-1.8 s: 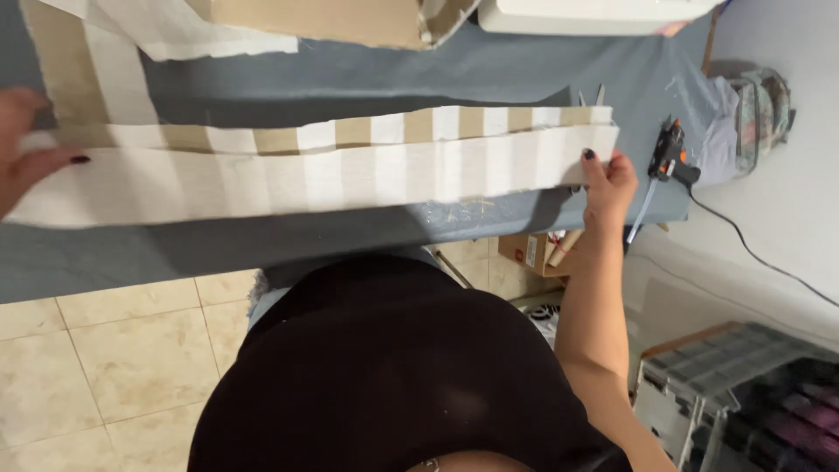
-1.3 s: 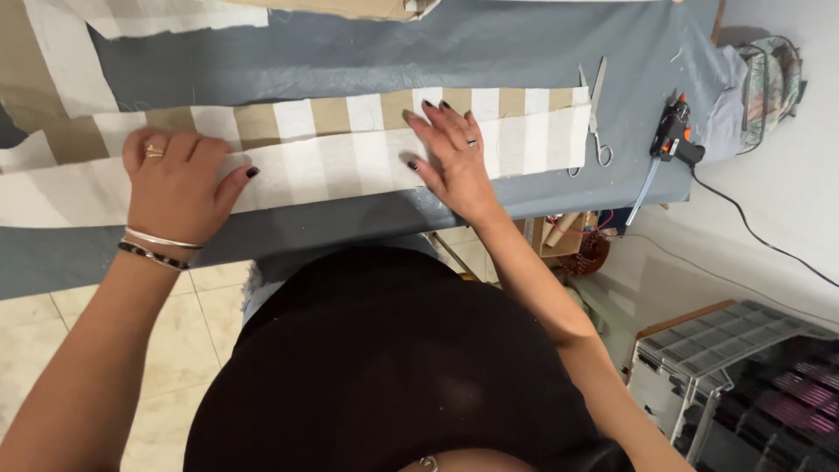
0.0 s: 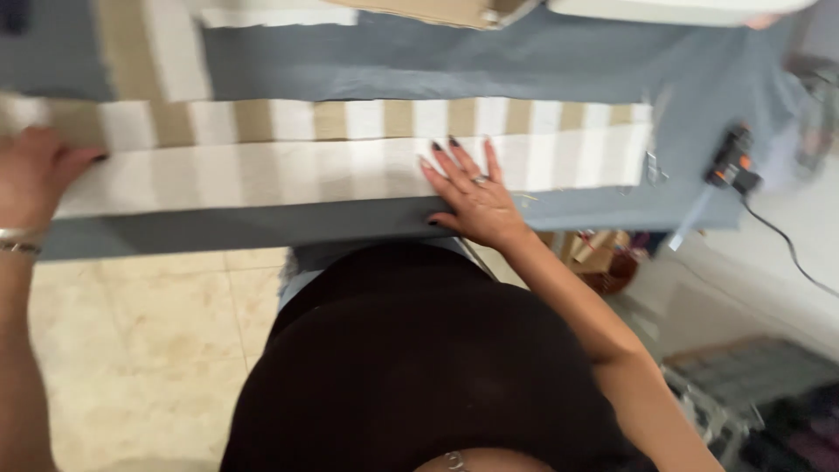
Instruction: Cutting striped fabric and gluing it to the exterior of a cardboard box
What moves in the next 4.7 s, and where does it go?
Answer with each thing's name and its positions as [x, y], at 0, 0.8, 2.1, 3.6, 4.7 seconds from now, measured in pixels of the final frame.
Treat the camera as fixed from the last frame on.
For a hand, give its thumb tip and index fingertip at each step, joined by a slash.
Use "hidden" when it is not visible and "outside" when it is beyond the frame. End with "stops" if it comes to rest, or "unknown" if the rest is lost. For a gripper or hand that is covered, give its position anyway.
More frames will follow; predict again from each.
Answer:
long beige and white striped fabric: [308, 155] [395, 145] [291, 147] [249, 161] [409, 199]
silver metal scissors: [654, 142] [654, 142] [654, 142] [654, 142] [653, 195]
left hand: [109, 150]/[71, 163] [461, 208]/[470, 173] [287, 147]/[317, 127] [352, 148]/[342, 104] [535, 128]/[579, 91]
right hand: [431, 220]/[422, 163] [599, 194]/[622, 172] [434, 187]/[437, 144] [578, 167]/[579, 146] [635, 228]/[643, 223]

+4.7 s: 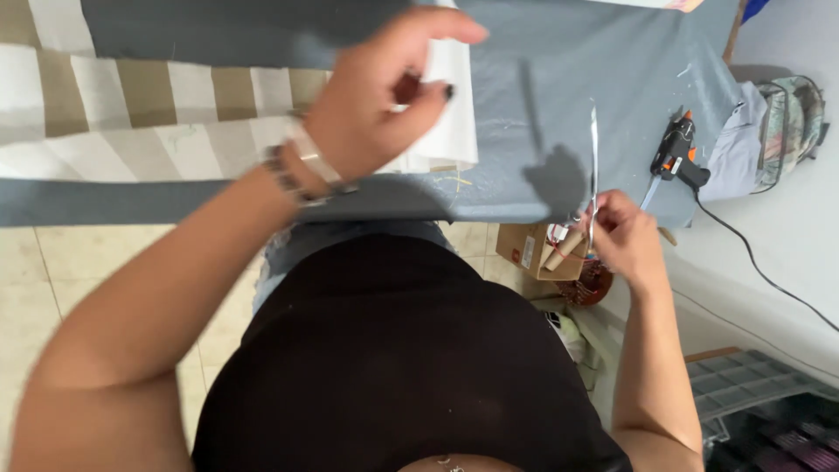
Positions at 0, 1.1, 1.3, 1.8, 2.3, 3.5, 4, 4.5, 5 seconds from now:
long beige and white striped fabric: [216, 121] [243, 125] stops
silver metal scissors: [593, 184] [466, 206] [468, 194] [470, 184] [464, 171] [455, 190] [464, 193] [465, 175] [457, 170]
left hand: [428, 82]/[465, 36] [386, 148]/[433, 141] [355, 157]/[388, 138] [355, 165]/[390, 138] [356, 160]/[390, 141] [406, 187]/[419, 169] [348, 158]/[378, 139] stops
right hand: [578, 219]/[586, 215] [476, 233]/[500, 204] [480, 219]/[501, 192] [482, 208]/[506, 179] [477, 202]/[503, 175] [480, 210]/[465, 186] [490, 229]/[486, 189] [489, 202]/[498, 171] [475, 189]/[482, 163]

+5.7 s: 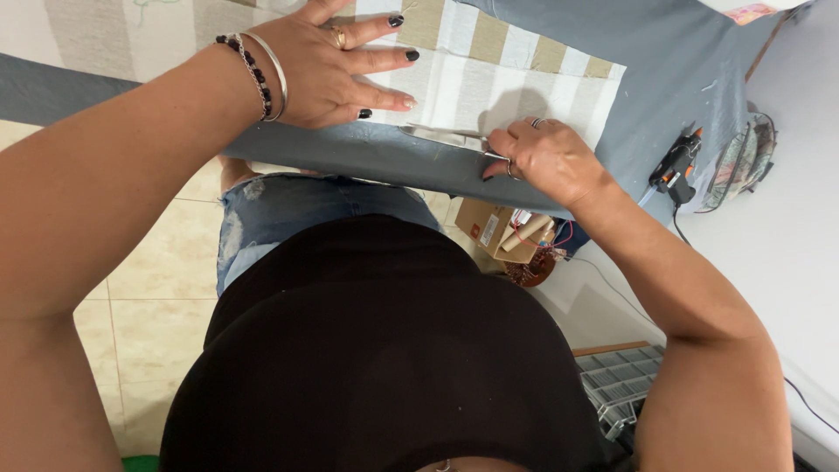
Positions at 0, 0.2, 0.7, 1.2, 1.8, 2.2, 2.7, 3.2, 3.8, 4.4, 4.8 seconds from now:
silver metal scissors: [472, 142] [460, 144] [451, 139] [443, 139] [424, 135] [398, 129] [365, 126] [323, 117] [266, 108] [251, 103] [212, 93]
left hand: [368, 110]/[410, 108] [368, 112]/[411, 107] [365, 115]/[409, 111] [361, 122]/[405, 111] [329, 88]/[376, 90] [332, 89]/[376, 90] [328, 85]/[378, 87] [330, 88]/[374, 85] [324, 87]/[373, 83] [157, 56]/[226, 46] [142, 34]/[218, 35]
right hand: [483, 173]/[506, 143] [473, 181]/[492, 147] [466, 174]/[489, 140] [452, 171]/[475, 131] [438, 175]/[462, 133] [420, 174]/[439, 126] [394, 173]/[416, 124] [362, 164]/[384, 118] [335, 151]/[351, 107] [319, 157]/[341, 114] [298, 156]/[319, 102]

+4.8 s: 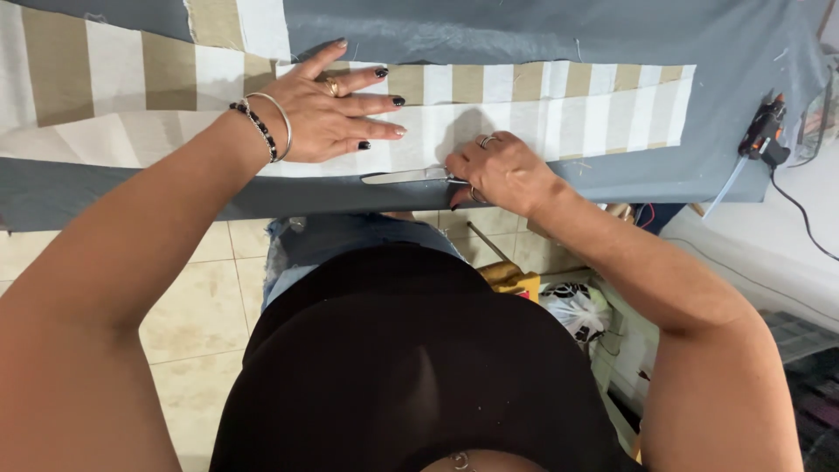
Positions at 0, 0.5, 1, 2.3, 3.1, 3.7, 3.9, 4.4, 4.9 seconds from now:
long beige and white striped fabric: [315, 118] [315, 118] [315, 118] [342, 132] [364, 115] [379, 113] [376, 119] [322, 116] [347, 111]
silver metal scissors: [433, 174] [401, 175] [370, 178] [755, 98] stops
left hand: [363, 145]/[401, 132] [363, 142]/[400, 132] [363, 141]/[398, 132] [313, 161]/[294, 114] [251, 104]/[233, 50] [338, 165]/[361, 147] [358, 176]/[373, 156] [361, 147]/[350, 122] [424, 141]/[405, 126]
right hand: [452, 199]/[461, 158] [425, 204]/[430, 157] [403, 218]/[416, 168] [658, 129]/[687, 113] [725, 132]/[742, 143] [708, 143]/[721, 151] [724, 140]/[737, 143] [475, 149]/[491, 106] [537, 137]/[551, 99]

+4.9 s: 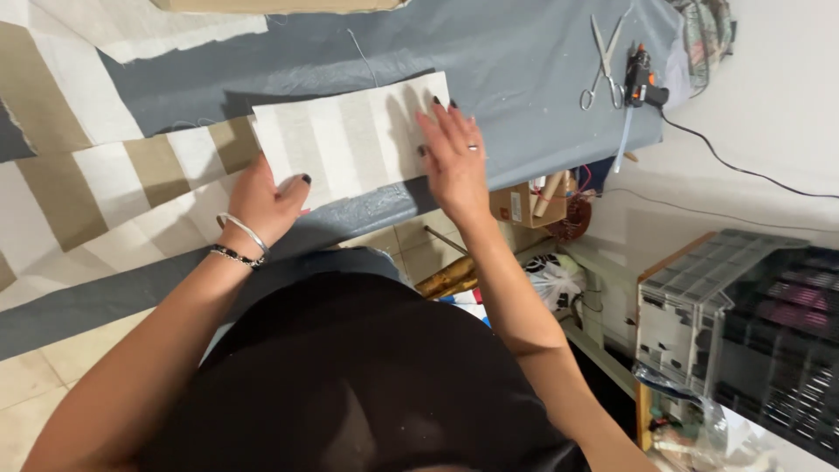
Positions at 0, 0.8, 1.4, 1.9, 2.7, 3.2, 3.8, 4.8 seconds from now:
long beige and white striped fabric: [262, 164] [237, 180] [232, 172] [251, 170] [150, 122] [166, 111] [152, 136] [266, 170]
left hand: [319, 184]/[299, 173] [246, 212]/[208, 179] [210, 184]/[190, 173] [276, 160]/[241, 120] [174, 40]/[154, 29] [171, 43]/[155, 34] [183, 48]/[169, 41] [276, 117]/[275, 109]
right hand: [429, 148]/[427, 112] [402, 148]/[421, 100] [410, 148]/[432, 99] [449, 84]/[449, 83] [405, 35]/[405, 41] [409, 28]/[407, 34] [414, 40]/[412, 42] [368, 173]/[360, 133]

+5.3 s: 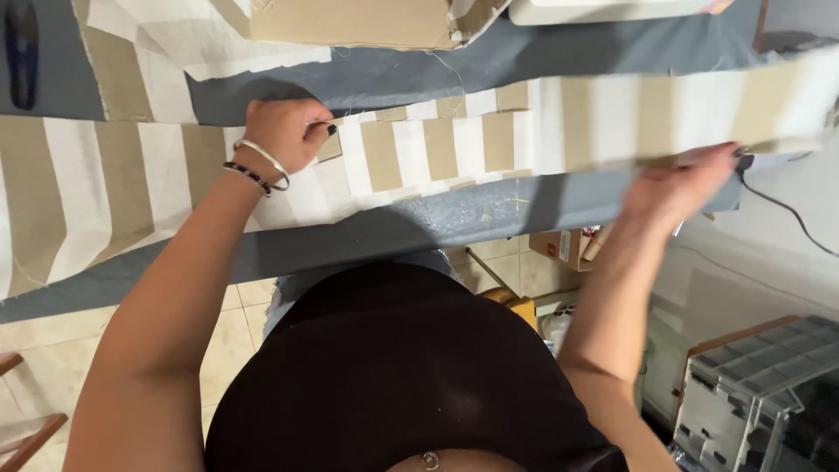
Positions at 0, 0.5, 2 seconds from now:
left hand: [317, 127]/[329, 128] [324, 132]/[325, 123] [213, 179]/[177, 182]
right hand: [708, 142]/[709, 121] [407, 184]/[404, 177] [436, 292]/[427, 264]

